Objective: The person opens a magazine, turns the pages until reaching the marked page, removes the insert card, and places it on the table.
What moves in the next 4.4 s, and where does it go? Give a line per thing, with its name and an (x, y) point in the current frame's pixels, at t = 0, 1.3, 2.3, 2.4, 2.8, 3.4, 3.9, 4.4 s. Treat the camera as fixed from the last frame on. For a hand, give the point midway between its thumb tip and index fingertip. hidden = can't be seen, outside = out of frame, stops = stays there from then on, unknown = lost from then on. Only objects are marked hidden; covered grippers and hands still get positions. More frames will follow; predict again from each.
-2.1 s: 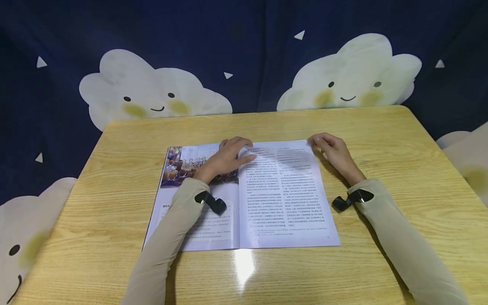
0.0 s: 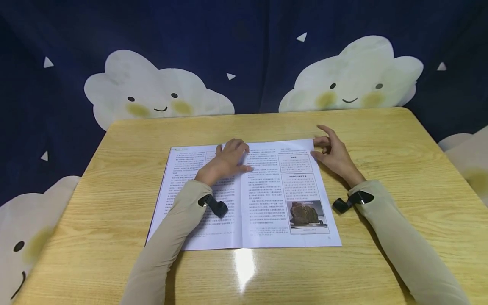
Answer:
left hand: (253, 160) (253, 148) (248, 147) (249, 147) (255, 152) (253, 165) (248, 166) (242, 167)
right hand: (316, 139) (316, 135) (316, 136) (314, 137) (308, 144) (301, 148) stops

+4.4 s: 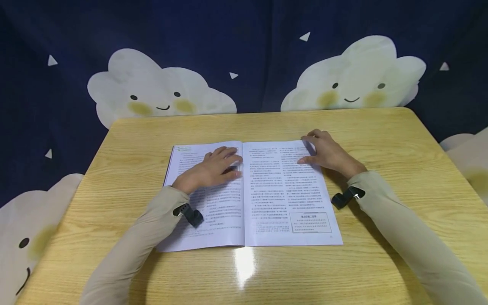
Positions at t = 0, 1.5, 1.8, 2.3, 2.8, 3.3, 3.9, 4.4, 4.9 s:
right hand: (302, 150) (303, 149) (303, 149) (303, 150) (302, 151) (302, 150) (303, 147) (310, 147) (310, 144)

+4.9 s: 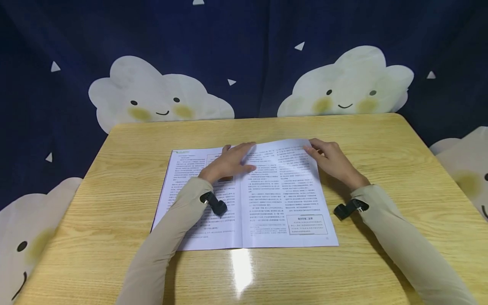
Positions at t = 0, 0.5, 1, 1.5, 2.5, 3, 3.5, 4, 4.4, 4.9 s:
left hand: (258, 155) (258, 153) (256, 148) (256, 154) (243, 176) (244, 179) (244, 177) (262, 157) stops
right hand: (305, 147) (313, 142) (319, 139) (310, 148) (304, 151) (305, 150) (306, 144) (304, 148) stops

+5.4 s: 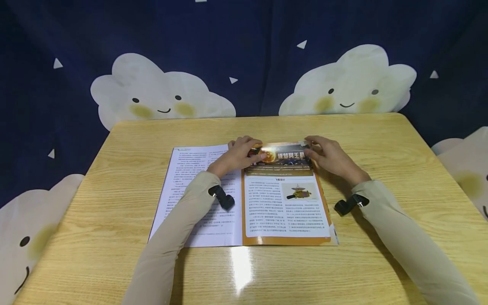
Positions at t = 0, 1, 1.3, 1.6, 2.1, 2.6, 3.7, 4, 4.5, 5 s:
left hand: (266, 149) (259, 143) (255, 148) (254, 156) (251, 161) (245, 163) (248, 171) unknown
right hand: (307, 145) (318, 136) (311, 143) (307, 147) (305, 151) (294, 162) (274, 181) (274, 181) (275, 175) (278, 168)

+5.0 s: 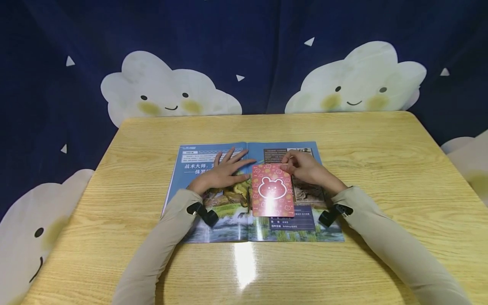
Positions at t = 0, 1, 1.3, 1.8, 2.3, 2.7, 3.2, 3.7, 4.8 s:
red card with bear face: (272, 190) (285, 189) (291, 188) (308, 186) (329, 187) (343, 189) (354, 188) (364, 189) (367, 191)
right hand: (284, 166) (295, 163) (301, 163) (316, 161) (335, 161) (347, 160) (359, 161) (369, 162) (374, 163)

